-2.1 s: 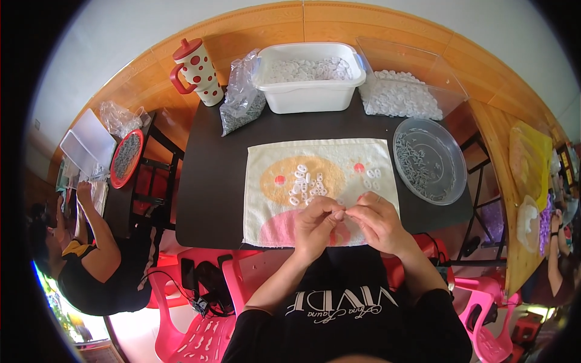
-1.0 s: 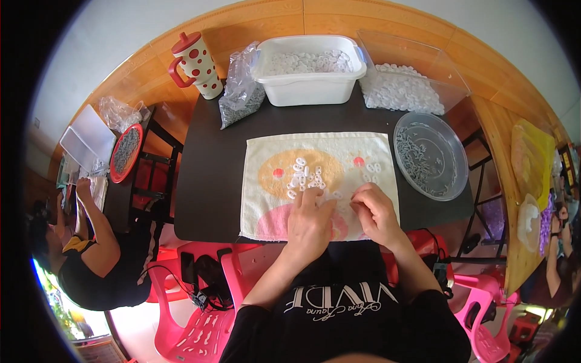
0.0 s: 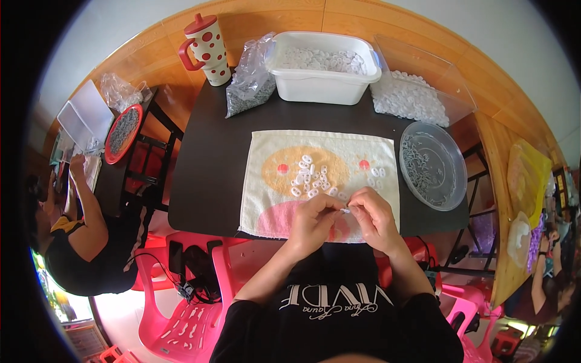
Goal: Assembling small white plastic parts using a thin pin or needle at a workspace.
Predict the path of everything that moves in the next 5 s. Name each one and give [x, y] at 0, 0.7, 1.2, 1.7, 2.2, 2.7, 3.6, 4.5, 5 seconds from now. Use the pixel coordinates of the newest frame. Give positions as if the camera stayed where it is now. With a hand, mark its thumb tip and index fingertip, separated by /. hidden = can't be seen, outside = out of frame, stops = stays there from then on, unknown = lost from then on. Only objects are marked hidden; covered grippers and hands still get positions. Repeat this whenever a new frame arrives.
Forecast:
small white plastic part: [345, 211] [345, 212] [345, 212] [343, 213] [328, 200] [323, 196] [334, 199] stops
small white plastic cap: [342, 195] [342, 195] [342, 195] [342, 195] [342, 195] [346, 197] [354, 200] [340, 199] [336, 202]
left hand: [335, 214]/[339, 210] [336, 213]/[341, 210] [336, 213]/[341, 211] [333, 213]/[338, 211] [325, 205]/[328, 196] [318, 202]/[320, 190] [329, 214]/[333, 196] stops
right hand: [354, 208]/[356, 208] [355, 209]/[355, 207] [355, 209]/[355, 207] [349, 211]/[351, 211] [359, 197]/[357, 190] [340, 200]/[337, 192] [356, 202]/[353, 195] [344, 200]/[344, 197] [341, 205]/[339, 200]

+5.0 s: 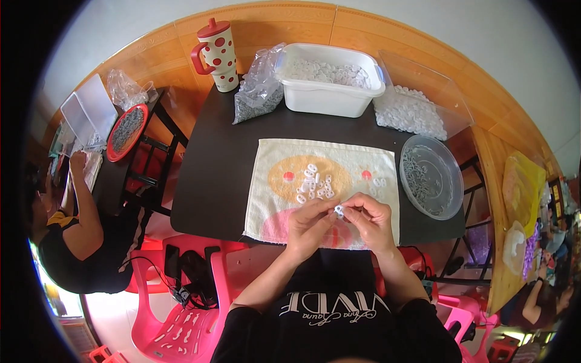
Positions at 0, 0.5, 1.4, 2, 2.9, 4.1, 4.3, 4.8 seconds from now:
left hand: [333, 218]/[337, 202] [336, 218]/[342, 206] [334, 224]/[341, 220] [331, 233]/[337, 225] [338, 230]/[343, 224] [326, 221]/[332, 210] [328, 222]/[332, 210] [341, 219]/[347, 206]
right hand: [345, 213]/[343, 208] [351, 217]/[349, 208] [352, 226]/[349, 221] [347, 238]/[347, 230] [414, 133]/[412, 133] [337, 198]/[336, 194] [335, 198]/[335, 194] [362, 208]/[358, 203]

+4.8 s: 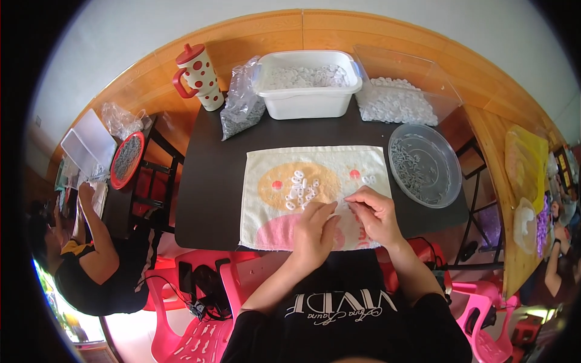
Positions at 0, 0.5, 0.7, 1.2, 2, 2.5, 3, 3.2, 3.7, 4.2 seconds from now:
small white plastic part: [328, 219] [333, 218] [335, 215] [337, 215] [338, 215] [339, 214] [340, 214] [339, 214] [339, 214] [308, 199]
thin metal pin: hidden hidden hidden [407, 172] [340, 211] hidden hidden hidden hidden hidden
left hand: [334, 219]/[338, 206] [327, 218]/[333, 216] [328, 218]/[335, 212] [333, 219]/[335, 209] [334, 220]/[337, 210] [333, 220]/[337, 212] [333, 219]/[338, 211] [333, 220]/[338, 212] [333, 221]/[338, 215] [306, 206]/[305, 193]
right hand: [353, 206]/[349, 201] [419, 178]/[418, 174] [438, 181]/[436, 175] [415, 179]/[412, 174] [345, 211]/[345, 211] [342, 214]/[344, 213] [347, 211]/[345, 203] [344, 210]/[342, 204] [342, 211]/[340, 208] [344, 221]/[337, 214]

